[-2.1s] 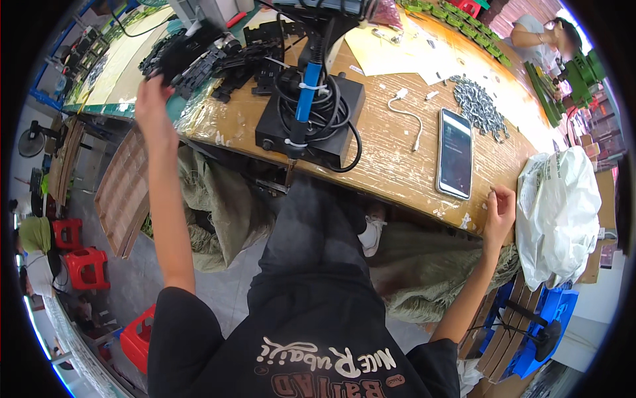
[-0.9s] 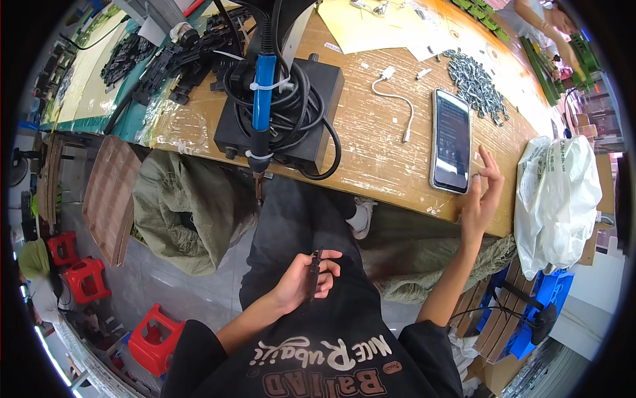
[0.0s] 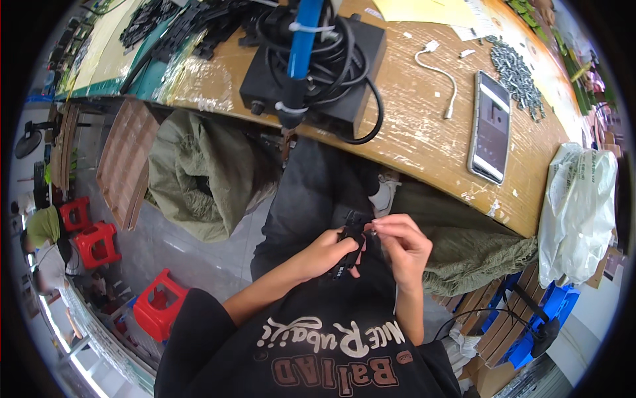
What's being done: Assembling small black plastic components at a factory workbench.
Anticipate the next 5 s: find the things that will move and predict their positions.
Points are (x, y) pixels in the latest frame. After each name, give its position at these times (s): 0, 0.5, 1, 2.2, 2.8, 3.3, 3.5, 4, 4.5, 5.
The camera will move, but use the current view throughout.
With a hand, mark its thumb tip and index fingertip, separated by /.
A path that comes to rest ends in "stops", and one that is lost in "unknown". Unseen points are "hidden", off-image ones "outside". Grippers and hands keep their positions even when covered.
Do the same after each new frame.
black plastic chassis part: (350, 244) (352, 234) (336, 243) (357, 265) (297, 234) (295, 221) (298, 221) (296, 218) stops
small silver metal pin: (373, 232) (374, 233) (395, 246) hidden hidden hidden hidden hidden hidden hidden
left hand: (355, 242)/(367, 244) (358, 237)/(357, 223) (342, 248)/(322, 238) (345, 253)/(352, 230) (301, 217)/(298, 197) (295, 200)/(289, 185) (297, 201)/(292, 185) (296, 201)/(292, 182) (295, 200)/(290, 180) (293, 200)/(288, 178)
right hand: (380, 233)/(377, 228) (380, 235)/(388, 224) (398, 251)/(421, 240) (395, 236)/(394, 228) (333, 245)/(332, 215) (324, 258)/(320, 226) (324, 259)/(323, 227) (322, 256)/(322, 225) stops

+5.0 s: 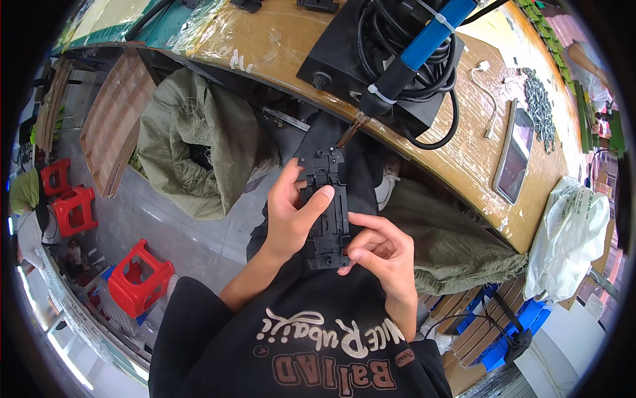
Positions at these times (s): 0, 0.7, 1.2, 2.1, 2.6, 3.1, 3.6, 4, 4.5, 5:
black plastic chassis part: (325, 209) (326, 205) (326, 205) (365, 223) (475, 295) hidden hidden hidden hidden hidden
smartphone: (514, 151) (514, 151) (514, 151) (514, 151) (514, 151) (514, 151) (514, 151) (510, 146) (518, 162) (521, 174)
left hand: (329, 190)/(325, 165) (332, 183)/(327, 160) (330, 181)/(326, 161) (365, 220)/(356, 199) (325, 175)/(323, 160) (208, 164)/(203, 156) unknown
right hand: (351, 253)/(352, 218) (351, 248)/(352, 212) (351, 249)/(352, 212) (368, 252)/(372, 240) (463, 289)/(465, 292) (467, 271)/(476, 271) (484, 151)/(533, 168) (486, 146)/(529, 142) (492, 166)/(530, 152) (522, 174)/(548, 166)

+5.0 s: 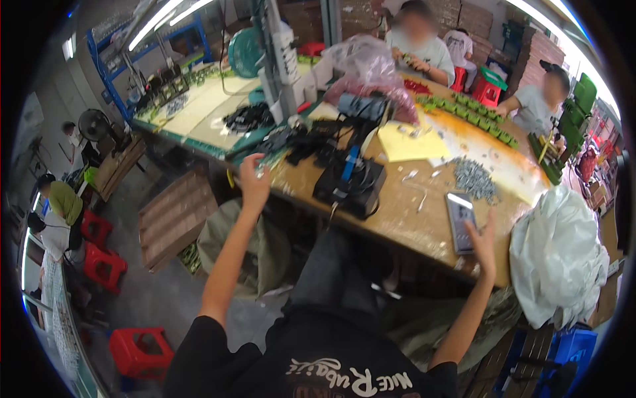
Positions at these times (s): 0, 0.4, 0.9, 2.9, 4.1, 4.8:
left hand: (265, 165)/(261, 156) (285, 180)/(278, 166) (288, 184)/(280, 170) unknown
right hand: (468, 225)/(491, 207) (497, 250)/(503, 240) (497, 250)/(506, 246) (476, 263)/(481, 262) (343, 294)/(363, 277) (325, 292)/(347, 298)

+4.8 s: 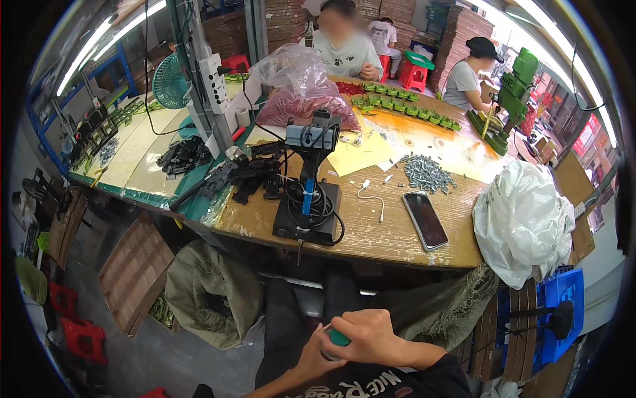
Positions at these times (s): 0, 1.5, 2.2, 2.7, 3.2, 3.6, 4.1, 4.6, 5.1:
clear plastic water bottle: (332, 346) (329, 353) (337, 386) (339, 356) (340, 326) (362, 354) (357, 361) (355, 355) (350, 365)
green bottle cap: (339, 336) (350, 337) hidden hidden (367, 306) (435, 240) (398, 251) stops
left hand: (347, 361)/(334, 331) (335, 379)/(332, 331) (354, 395)/(356, 381) (349, 393)/(360, 376) (347, 354)/(337, 299) (355, 362)/(350, 307) (352, 338)/(352, 319) (351, 337)/(352, 359) (352, 337)/(344, 387)
right hand: (324, 333)/(346, 332) (331, 344)/(356, 328) outside/(376, 397) outside (394, 328)/(360, 316) (428, 254)/(436, 224) (393, 256)/(400, 242) (387, 254)/(394, 245) (392, 251)/(397, 243)

